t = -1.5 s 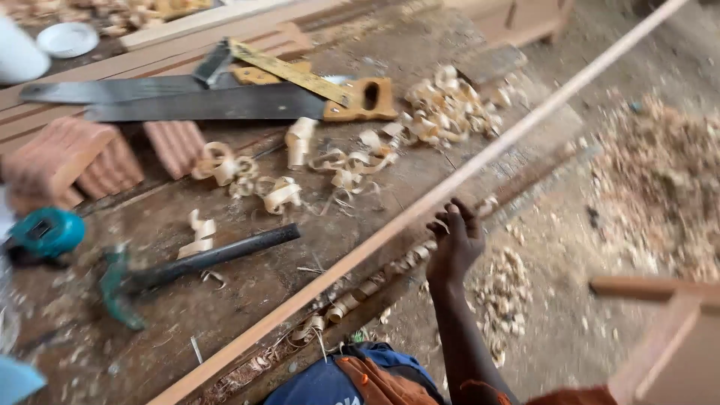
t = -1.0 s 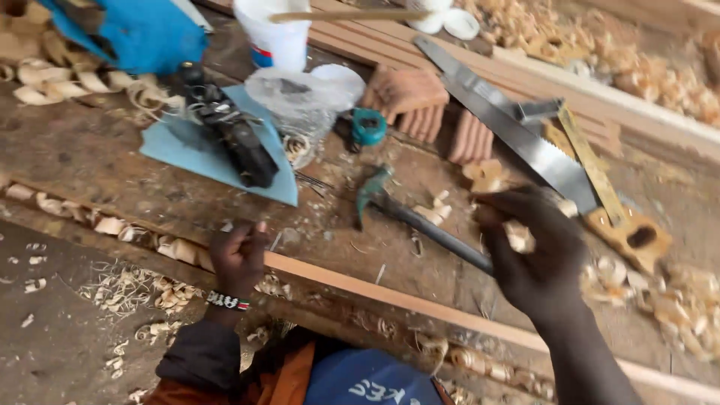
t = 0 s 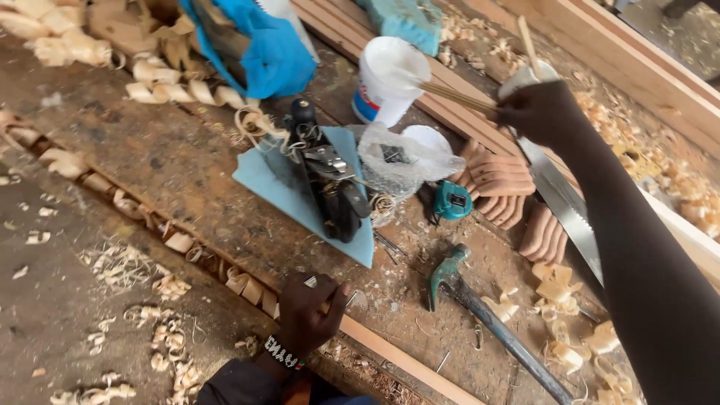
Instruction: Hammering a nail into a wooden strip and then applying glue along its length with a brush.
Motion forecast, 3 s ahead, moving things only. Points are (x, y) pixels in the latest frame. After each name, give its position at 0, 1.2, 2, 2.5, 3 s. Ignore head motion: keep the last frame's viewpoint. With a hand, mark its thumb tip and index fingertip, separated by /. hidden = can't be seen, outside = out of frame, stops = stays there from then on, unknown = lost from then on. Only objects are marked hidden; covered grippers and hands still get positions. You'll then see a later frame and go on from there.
long thin wooden strip: (414, 368) (425, 367) outside hidden hidden
flat wooden glue applicator stick: (481, 106) (495, 122) outside outside outside
left hand: (346, 285)/(339, 299) (349, 285)/(341, 299) (348, 289)/(349, 286) unknown
right hand: (490, 112)/(498, 117) (495, 138)/(497, 142) outside outside outside

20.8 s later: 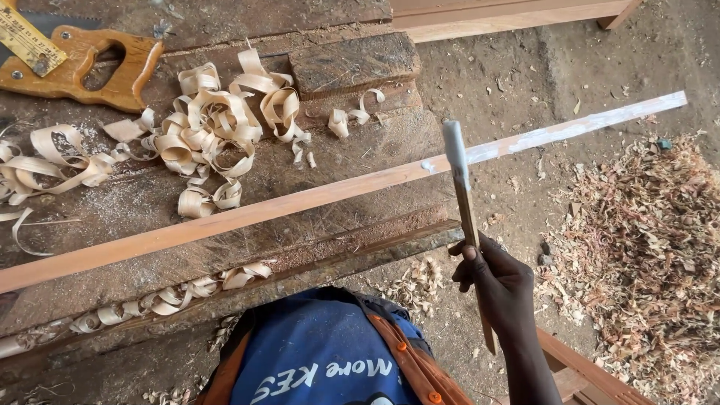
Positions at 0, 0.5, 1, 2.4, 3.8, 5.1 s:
long thin wooden strip: hidden hidden hidden (260, 205) (255, 201) (157, 229)
flat wooden glue applicator stick: (469, 234) (458, 256) (494, 239) (363, 295) (476, 254) (261, 318)
right hand: (466, 251)/(453, 248) (472, 282)/(460, 275) (491, 266)/(483, 261) (356, 310)/(361, 279) (472, 269)/(463, 271) (260, 346)/(261, 333)

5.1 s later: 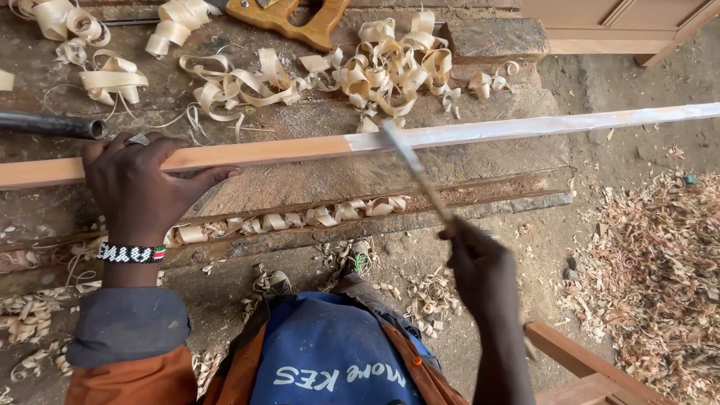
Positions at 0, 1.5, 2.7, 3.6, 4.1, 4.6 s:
long thin wooden strip: (338, 145) (276, 153) (214, 160) (194, 159) (167, 167) (165, 164)
flat wooden glue applicator stick: (447, 218) (363, 214) (311, 244) (252, 265) (280, 246) (302, 249)
left hand: (225, 171)/(178, 149) (230, 174)/(187, 149) (149, 184)/(128, 160) (97, 189)/(75, 151) (82, 192)/(61, 162) (77, 189)/(59, 161)
right hand: (449, 239)/(440, 234) (369, 230)/(362, 216) (295, 244)/(317, 231) (240, 267)/(258, 236) (265, 263)/(289, 245) (294, 267)/(309, 254)

